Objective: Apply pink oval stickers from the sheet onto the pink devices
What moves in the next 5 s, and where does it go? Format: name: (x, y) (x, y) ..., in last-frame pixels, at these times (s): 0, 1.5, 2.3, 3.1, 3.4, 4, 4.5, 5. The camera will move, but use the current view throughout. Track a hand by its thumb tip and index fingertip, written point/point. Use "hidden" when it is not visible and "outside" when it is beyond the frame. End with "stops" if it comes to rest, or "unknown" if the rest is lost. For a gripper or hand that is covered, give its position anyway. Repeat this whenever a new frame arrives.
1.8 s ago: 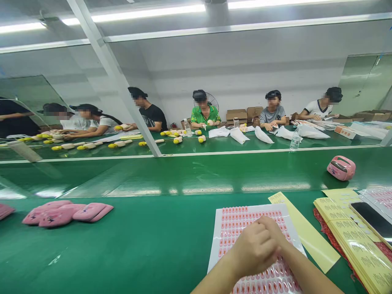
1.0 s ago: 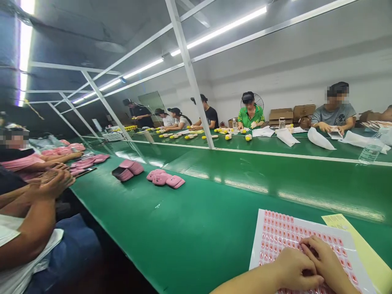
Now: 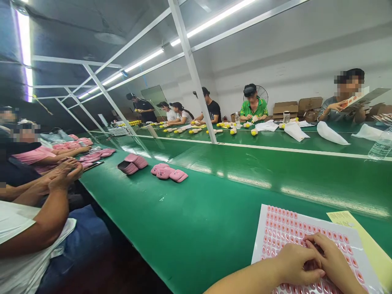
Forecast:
left hand: (322, 278)/(319, 268) (322, 274)/(325, 259) (323, 277)/(326, 260) (325, 278)/(328, 266) (326, 290)/(323, 287) (329, 289)/(332, 258) (328, 284)/(335, 266) (326, 283)/(334, 269)
right hand: (305, 243)/(302, 245) (312, 253)/(304, 248) (311, 252)/(304, 247) (310, 256)/(304, 247) (306, 246)/(304, 246) (311, 248)/(306, 246) (308, 246)/(305, 245) (308, 251)/(304, 246)

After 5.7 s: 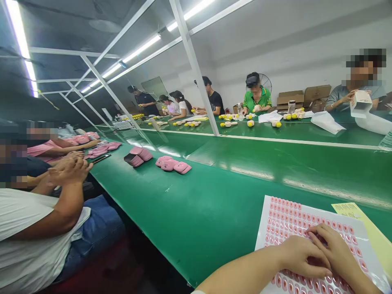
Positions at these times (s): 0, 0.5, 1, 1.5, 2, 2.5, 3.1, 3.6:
left hand: (327, 276)/(328, 271) (325, 272)/(330, 247) (321, 265)/(329, 254) (320, 261)/(325, 258) (319, 267)/(324, 266) (317, 267)/(322, 233) (315, 263)/(323, 236) (312, 257)/(313, 232)

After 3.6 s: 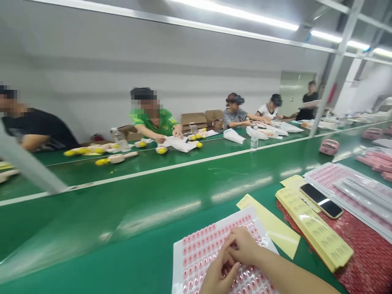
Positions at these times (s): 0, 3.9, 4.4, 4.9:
right hand: (229, 248)/(227, 251) (230, 232)/(228, 237) (228, 234)/(226, 240) (229, 231)/(227, 236)

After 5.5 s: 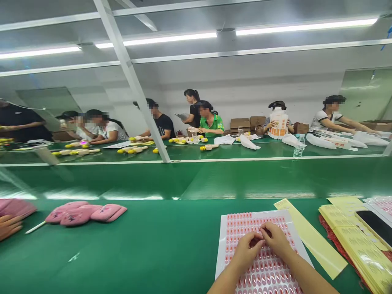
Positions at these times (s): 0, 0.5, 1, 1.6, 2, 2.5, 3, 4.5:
left hand: (262, 243)/(264, 242) (264, 250)/(265, 230) (266, 252)/(265, 231) stops

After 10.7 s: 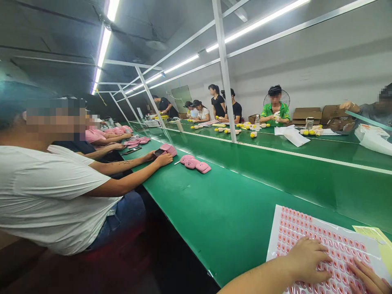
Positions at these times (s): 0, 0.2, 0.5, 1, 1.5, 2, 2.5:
left hand: (331, 279)/(332, 262) (331, 279)/(332, 264) (329, 277)/(333, 265) (322, 285)/(330, 264) (322, 280)/(329, 262) (321, 279)/(328, 268) (320, 280)/(329, 278)

